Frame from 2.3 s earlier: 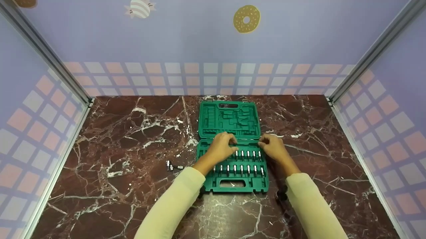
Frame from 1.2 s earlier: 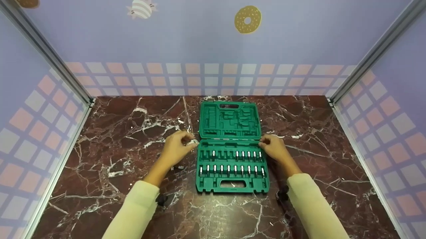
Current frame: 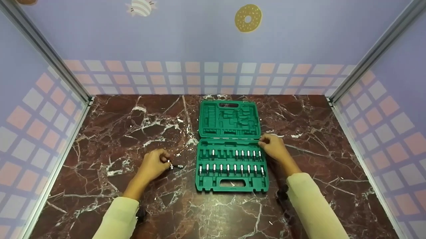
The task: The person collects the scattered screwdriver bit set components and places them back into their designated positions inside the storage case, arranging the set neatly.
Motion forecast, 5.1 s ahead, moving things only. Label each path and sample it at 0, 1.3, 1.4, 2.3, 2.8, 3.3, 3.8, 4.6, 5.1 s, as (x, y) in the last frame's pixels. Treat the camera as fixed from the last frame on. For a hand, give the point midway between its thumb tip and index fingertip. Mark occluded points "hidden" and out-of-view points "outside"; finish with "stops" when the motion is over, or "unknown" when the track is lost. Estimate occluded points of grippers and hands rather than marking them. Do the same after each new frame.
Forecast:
chrome screwdriver bit socket: (168, 161) (165, 160) (166, 159) (181, 152) (198, 146) (214, 143) (225, 146) (231, 152) (230, 153)
left hand: (167, 158) (165, 156) (166, 156) (181, 150) (198, 144) (215, 142) (225, 144) (231, 149) (231, 148)

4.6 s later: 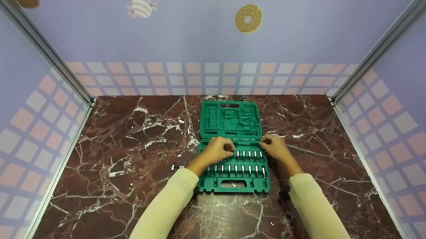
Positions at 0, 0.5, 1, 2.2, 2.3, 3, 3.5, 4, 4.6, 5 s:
left hand: (232, 150) (232, 149) (231, 148) (231, 147) (231, 147) (231, 146) (222, 143) (205, 141) (187, 148) (178, 158)

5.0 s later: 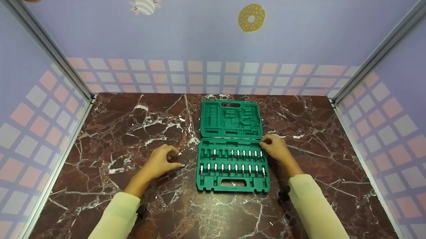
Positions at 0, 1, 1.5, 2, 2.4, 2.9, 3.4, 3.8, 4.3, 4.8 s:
chrome screwdriver bit socket: hidden (170, 162) (169, 159) (176, 153) (186, 149) (200, 144) (215, 143) (223, 145) (226, 150) (227, 153)
left hand: (178, 157) (169, 160) (168, 157) (176, 151) (185, 147) (200, 142) (216, 140) (223, 142) (226, 146) (228, 148)

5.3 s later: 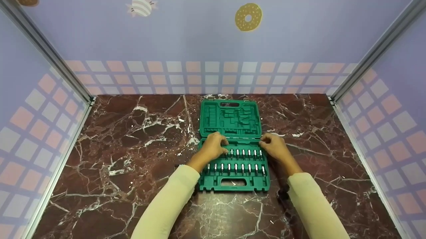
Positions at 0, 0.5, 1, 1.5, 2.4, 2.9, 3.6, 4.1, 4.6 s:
chrome screwdriver bit socket: (179, 165) (179, 165) (179, 165) hidden hidden (181, 165) (182, 165) (186, 159) (198, 153)
left hand: (227, 145) (227, 145) (226, 145) (216, 140) (191, 157) (185, 164) (183, 163) (187, 158) (198, 152)

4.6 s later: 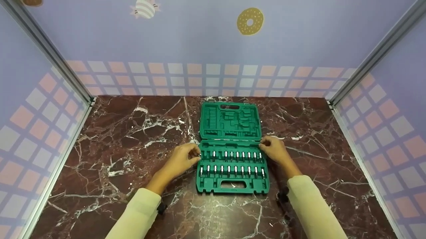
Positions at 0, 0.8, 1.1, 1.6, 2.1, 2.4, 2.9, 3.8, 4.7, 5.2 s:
chrome screwdriver bit socket: (198, 155) (215, 148) (217, 150) (220, 154) stops
left hand: (198, 154) (215, 147) (217, 148) (220, 149) (220, 148) (220, 147) (220, 147) (220, 138) (203, 116) (200, 123)
right hand: (257, 142) (258, 142) (258, 142) (258, 142) (258, 142) (258, 142) (258, 142) (258, 135) (258, 119) (257, 124)

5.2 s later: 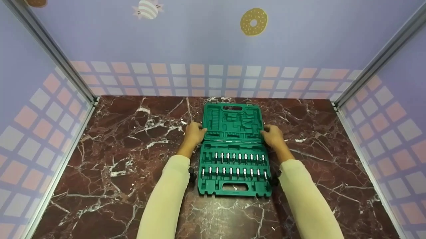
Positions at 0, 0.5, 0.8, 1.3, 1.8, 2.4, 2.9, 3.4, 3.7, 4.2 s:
left hand: (203, 124) (203, 122) (203, 121) (203, 113) (203, 114) (203, 116) (204, 117) (203, 119) (203, 120) (201, 124)
right hand: (260, 125) (261, 124) (262, 121) (266, 112) (270, 113) (272, 115) (273, 119) (273, 123) (273, 124) (274, 130)

